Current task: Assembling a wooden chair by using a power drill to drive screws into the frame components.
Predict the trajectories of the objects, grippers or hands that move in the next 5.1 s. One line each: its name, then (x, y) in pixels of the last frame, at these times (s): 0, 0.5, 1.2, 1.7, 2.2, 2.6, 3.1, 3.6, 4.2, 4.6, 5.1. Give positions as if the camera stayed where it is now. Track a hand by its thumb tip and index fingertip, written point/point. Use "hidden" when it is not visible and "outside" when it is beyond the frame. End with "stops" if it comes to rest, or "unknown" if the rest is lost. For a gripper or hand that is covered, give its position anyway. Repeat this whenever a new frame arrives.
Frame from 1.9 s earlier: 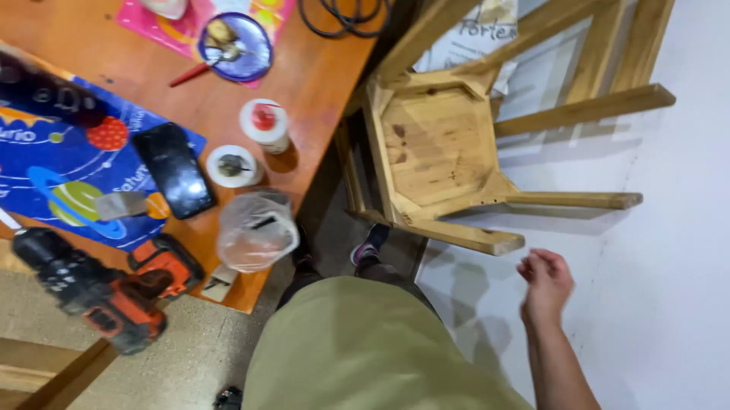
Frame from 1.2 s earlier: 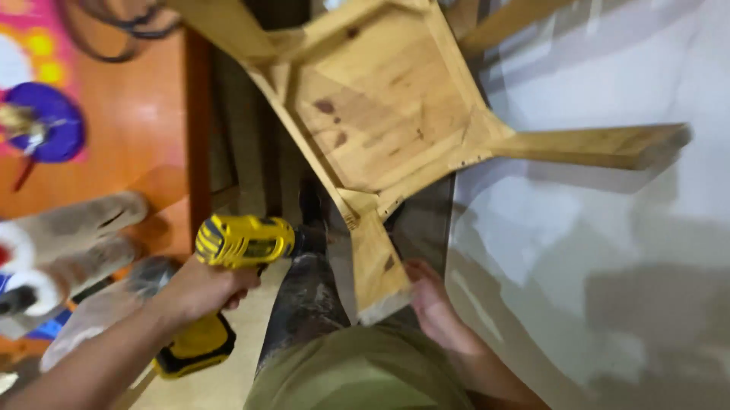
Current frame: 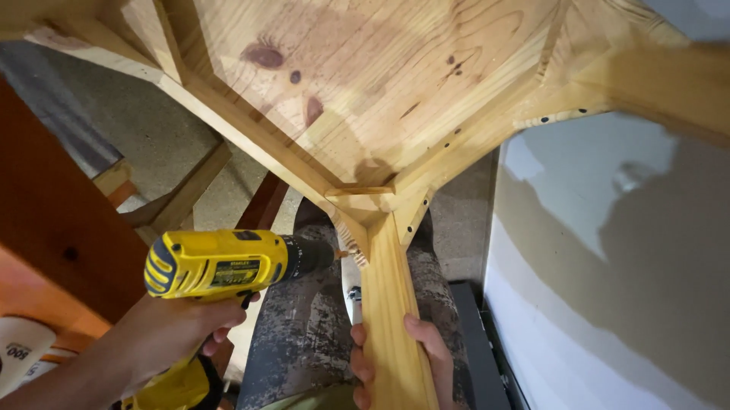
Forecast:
yellow cordless drill: (222, 265) (211, 254) (214, 260) (216, 243) (217, 248) (220, 252) (224, 249) (230, 249) (242, 244) (247, 245) (251, 239)
left hand: (239, 318)/(233, 323) (225, 309)/(216, 317) (231, 310)/(240, 310) (236, 298)/(222, 314) (242, 297)/(241, 296) (243, 300)/(237, 300) (247, 297)/(230, 306) (251, 297)/(247, 296) (260, 293)/(247, 297) (264, 292)/(256, 293) (266, 290)/(262, 290)

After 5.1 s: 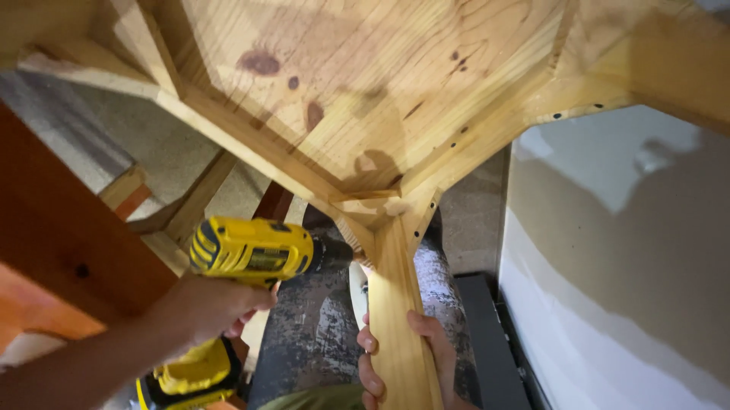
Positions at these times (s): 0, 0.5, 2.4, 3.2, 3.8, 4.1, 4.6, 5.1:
yellow cordless drill: (255, 253) (250, 245) (283, 333) (284, 330) (284, 322) (287, 321) (292, 321) (297, 318)
left hand: (273, 303)/(269, 303) (262, 302)/(240, 318) (270, 359)/(272, 307) (290, 353)/(290, 332) (292, 359)/(294, 343) (286, 362)/(289, 347) (291, 354)/(291, 343) (299, 342)/(297, 332)

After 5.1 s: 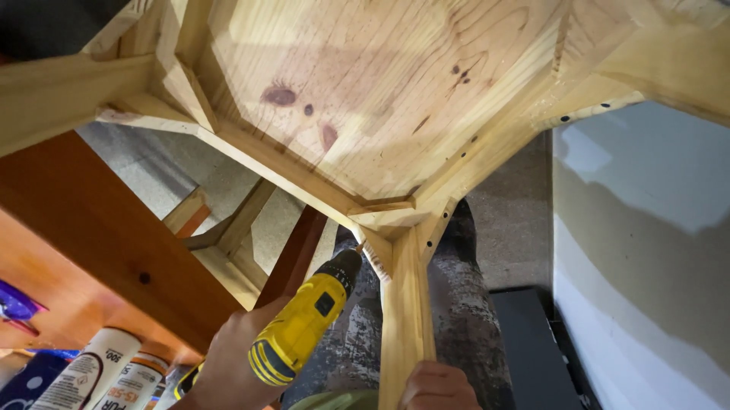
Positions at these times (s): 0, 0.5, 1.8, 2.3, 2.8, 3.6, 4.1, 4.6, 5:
yellow cordless drill: (302, 320) (307, 316) (311, 308) (308, 296) outside outside outside outside outside
left hand: (303, 343)/(302, 334) (301, 347)/(302, 331) (306, 334)/(303, 326) (308, 329)/(307, 308) outside outside outside outside outside
right hand: (423, 366)/(441, 381) (428, 363)/(451, 380) (412, 350)/(442, 368) outside outside (450, 357)/(433, 333) (437, 302)/(440, 298) (321, 391)/(324, 391) outside

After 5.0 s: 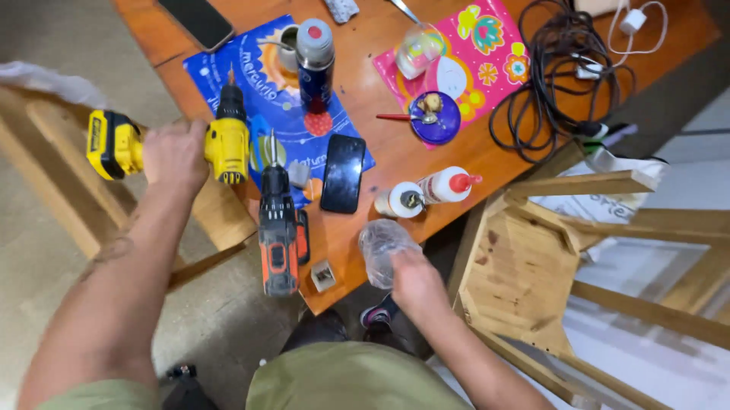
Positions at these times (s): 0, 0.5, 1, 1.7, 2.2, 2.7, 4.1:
yellow cordless drill: (222, 146) (263, 139) (264, 133) (265, 134) (265, 134) (265, 134) hidden
orange and black cordless drill: (279, 243) (279, 243) (279, 243) (279, 243) (276, 242) (233, 234) (436, 382)
left hand: (199, 147)/(202, 135) (246, 152)/(248, 122) (256, 167)/(247, 130) (252, 285)/(252, 257) (262, 244)/(276, 247) (261, 217)/(262, 219) (378, 406)/(369, 388)
right hand: (397, 269)/(393, 262) (367, 236)/(368, 234) (372, 239)/(370, 235) (375, 244)/(368, 241) (396, 320)/(380, 324) (403, 357)/(392, 351) (473, 297)/(472, 298)

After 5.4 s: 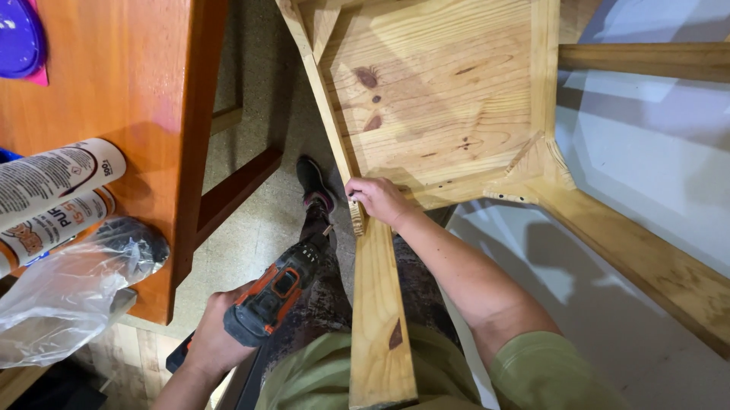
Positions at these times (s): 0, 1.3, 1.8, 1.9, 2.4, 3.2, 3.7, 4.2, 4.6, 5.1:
orange and black cordless drill: (274, 296) (311, 260) (310, 254) (311, 251) (323, 242) (333, 237) (334, 234) (335, 231) (335, 227) (262, 242)
left hand: (269, 313)/(262, 324) (308, 284)/(298, 292) (297, 288)/(295, 285) (299, 289)/(295, 285) (315, 275)/(305, 271) (316, 264)/(303, 255) (316, 255)/(304, 244) (331, 252)/(309, 253) (335, 255)/(313, 257) (273, 270)/(258, 269)
right hand: (353, 196)/(348, 200) (351, 212)/(346, 215) (351, 211)/(347, 211) (352, 210)/(349, 211) (401, 231)/(402, 246) (361, 254)/(356, 260) (361, 257)/(355, 266) (360, 257)/(355, 264) (367, 257)/(359, 260) (383, 214)/(377, 212)

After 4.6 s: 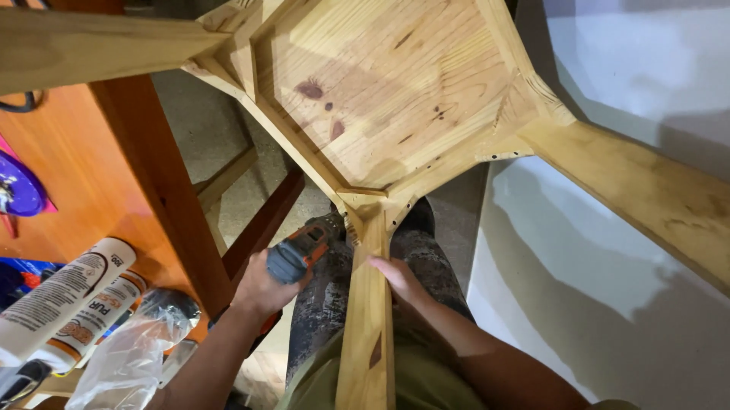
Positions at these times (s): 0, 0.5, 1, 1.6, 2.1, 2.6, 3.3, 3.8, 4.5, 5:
orange and black cordless drill: (300, 252) (245, 284) (260, 303) (261, 300) (261, 301) (258, 285) (249, 267) (249, 224) (264, 188) (282, 187)
left hand: (313, 276)/(293, 283) (262, 305)/(252, 306) (272, 324)/(267, 322) (274, 320)/(272, 312) (276, 320)/(273, 305) (273, 314)/(274, 276) (268, 293)/(264, 305) (254, 262)/(256, 263) (261, 229)/(262, 229) (272, 225)/(272, 227)
right hand: (374, 258)/(371, 262) (359, 218)/(354, 217) (346, 238)/(352, 237) (338, 230)/(342, 229) (337, 232)/(347, 233) (343, 240)/(336, 238) (348, 243)/(341, 236) (351, 245)/(346, 236) (358, 250)/(357, 257) (366, 249)/(359, 258)

